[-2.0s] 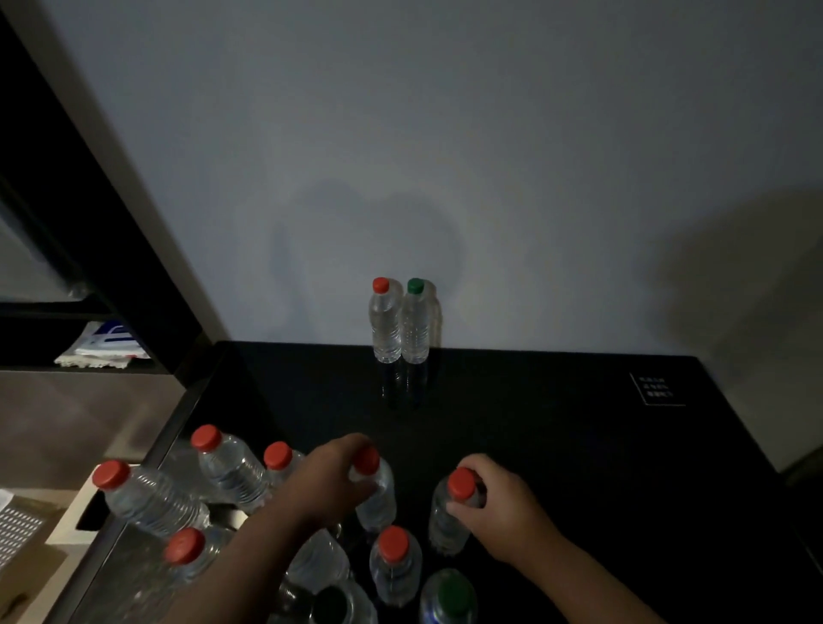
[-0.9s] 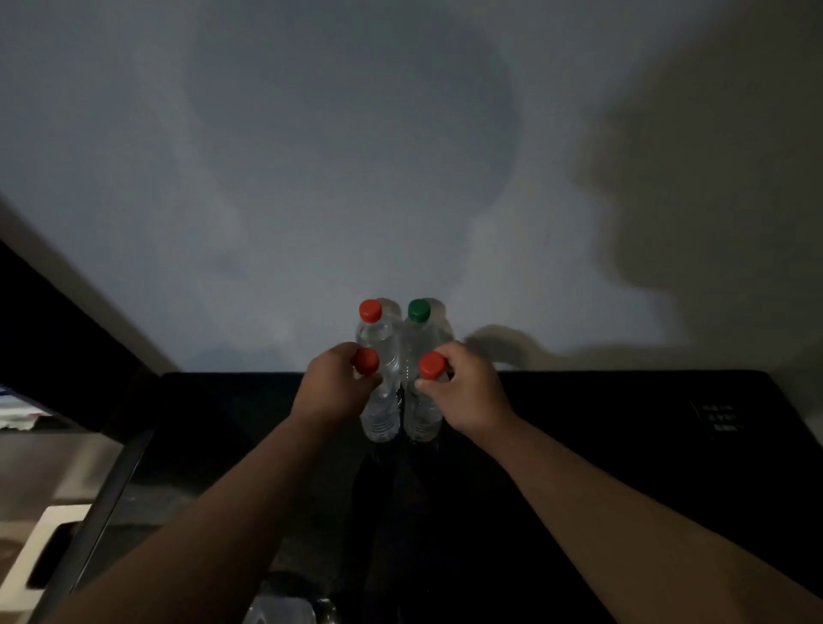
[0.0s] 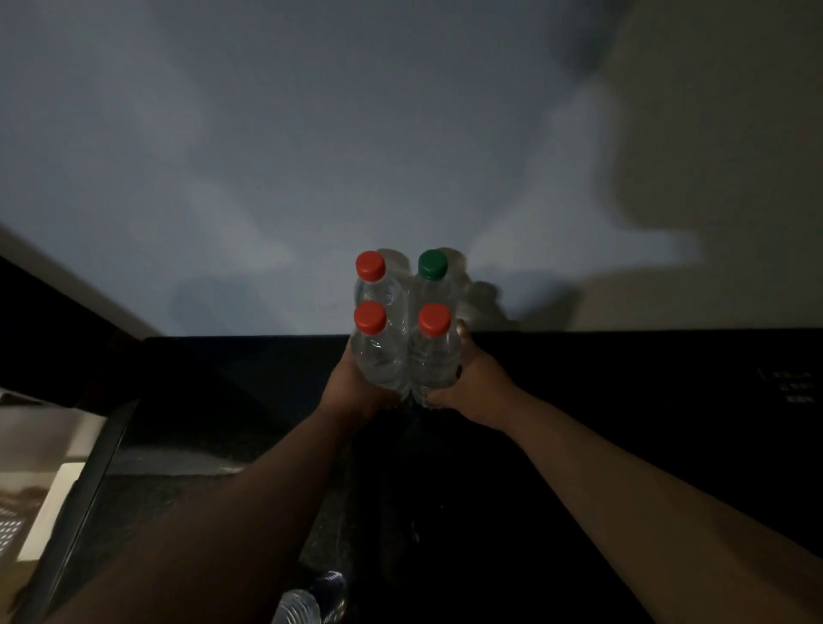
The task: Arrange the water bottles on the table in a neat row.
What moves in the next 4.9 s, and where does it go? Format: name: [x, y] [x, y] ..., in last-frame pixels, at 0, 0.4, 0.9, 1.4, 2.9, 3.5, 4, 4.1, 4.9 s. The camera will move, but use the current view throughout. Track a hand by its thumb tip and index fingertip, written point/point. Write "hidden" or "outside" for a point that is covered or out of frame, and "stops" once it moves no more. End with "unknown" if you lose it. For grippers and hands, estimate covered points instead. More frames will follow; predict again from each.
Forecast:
clear water bottle with red cap: outside outside outside outside outside [526, 352] [498, 316] [494, 317] [481, 311]
clear water bottle with red cap: outside outside outside outside outside [600, 367] [562, 325] [561, 324] [537, 310]
left hand: [411, 389]/[394, 356] [405, 391]/[396, 370] [397, 399]/[393, 351] [359, 425]/[353, 365] outside [568, 323]/[561, 311] [514, 263]/[516, 251] [507, 260]/[510, 245] [342, 257]/[384, 312]
right hand: [425, 396]/[449, 317] [419, 397]/[442, 327] [429, 400]/[441, 333] [433, 485]/[435, 421] outside [622, 351]/[632, 345] [576, 294]/[584, 289] [569, 292]/[575, 279] [521, 325]/[532, 294]

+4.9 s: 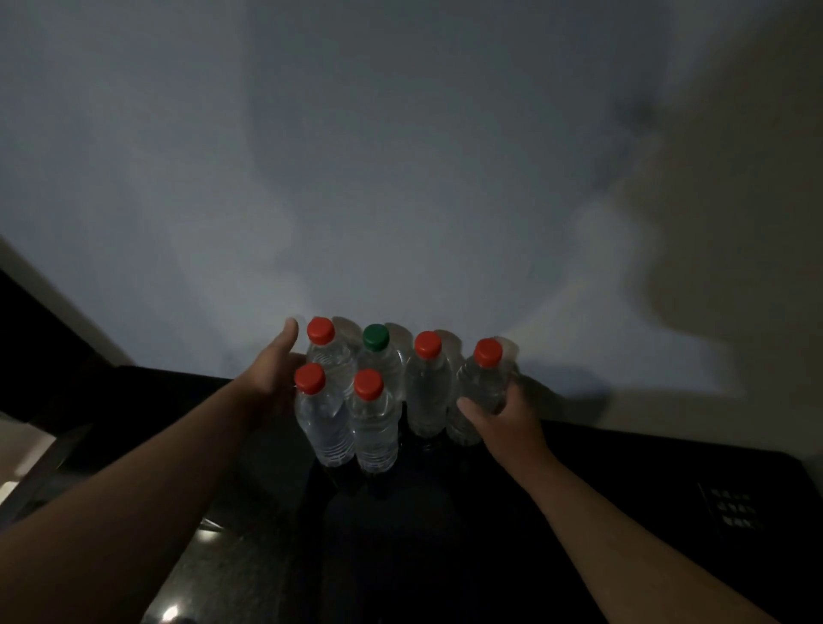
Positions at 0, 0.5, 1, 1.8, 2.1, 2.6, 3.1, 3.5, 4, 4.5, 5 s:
clear water bottle with red cap: outside outside outside outside outside outside outside outside outside [426, 459] [425, 452]
clear water bottle with red cap: outside outside outside outside outside outside outside outside [477, 565] [492, 464] [478, 445]
left hand: [297, 319]/[333, 374] [305, 329]/[349, 368] [302, 334]/[345, 369] [232, 409]/[238, 401] outside outside outside outside outside [429, 438]/[436, 435] [427, 422]/[430, 391]
right hand: [455, 404]/[472, 377] [427, 412]/[451, 389] [417, 415]/[477, 381] [427, 540]/[423, 482] outside outside outside outside [489, 589]/[510, 581] [495, 449]/[511, 451] [454, 454]/[470, 415]

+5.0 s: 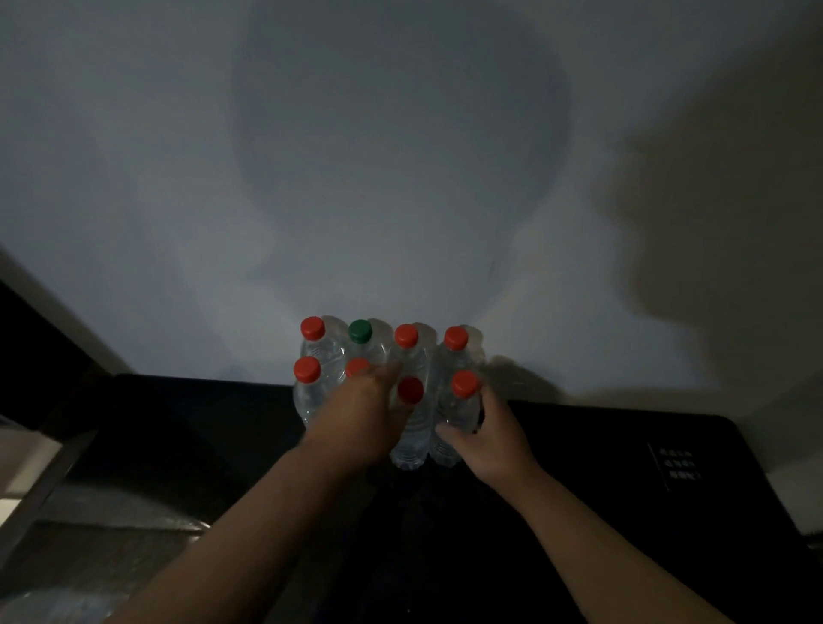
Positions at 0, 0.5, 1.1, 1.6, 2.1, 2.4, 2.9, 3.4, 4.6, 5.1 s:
clear water bottle with red cap: [410, 425] [398, 403] stops
clear water bottle with red cap: outside outside outside outside outside outside outside outside [477, 483] [510, 380]
clear water bottle with red cap: outside outside outside outside outside outside outside outside [577, 490] [565, 397]
left hand: [410, 397]/[412, 372] [348, 449]/[334, 412] [348, 445]/[336, 413] [350, 438]/[344, 407] [306, 464]/[283, 438] [273, 573]/[280, 531] outside outside [501, 461]/[484, 442] [534, 357]/[523, 337]
right hand: [435, 425]/[447, 391] [392, 457]/[460, 404] [410, 451]/[446, 417] [399, 446]/[448, 420] [429, 476]/[446, 469] [353, 555]/[369, 517] outside outside [597, 459]/[606, 455] [575, 373]/[574, 357]

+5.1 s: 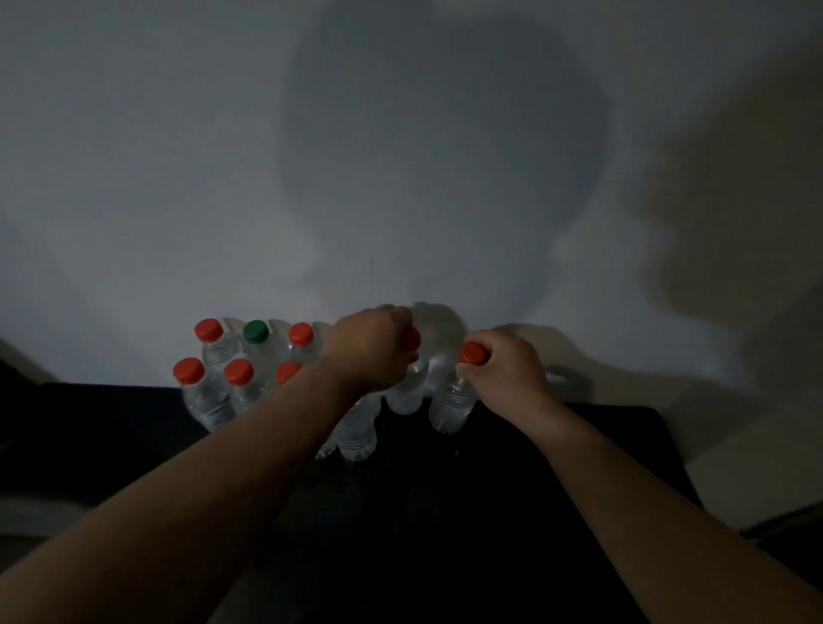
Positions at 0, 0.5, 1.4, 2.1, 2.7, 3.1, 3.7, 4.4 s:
clear water bottle with red cap: [458, 391] [445, 379] [438, 371] stops
clear water bottle with green cap: outside outside outside outside outside outside [335, 550] [400, 418]
clear water bottle with green cap: outside outside outside outside outside outside [446, 552] [442, 419]
left hand: [414, 351]/[405, 332] [404, 344]/[406, 320] [365, 345]/[353, 316] [269, 383]/[283, 357] outside outside [310, 578]/[310, 542] [398, 388]/[401, 382]
right hand: [459, 366]/[460, 350] [437, 358]/[448, 331] [397, 390]/[443, 371] [382, 480]/[392, 455] outside outside [430, 585]/[442, 545] [436, 401]/[445, 382]

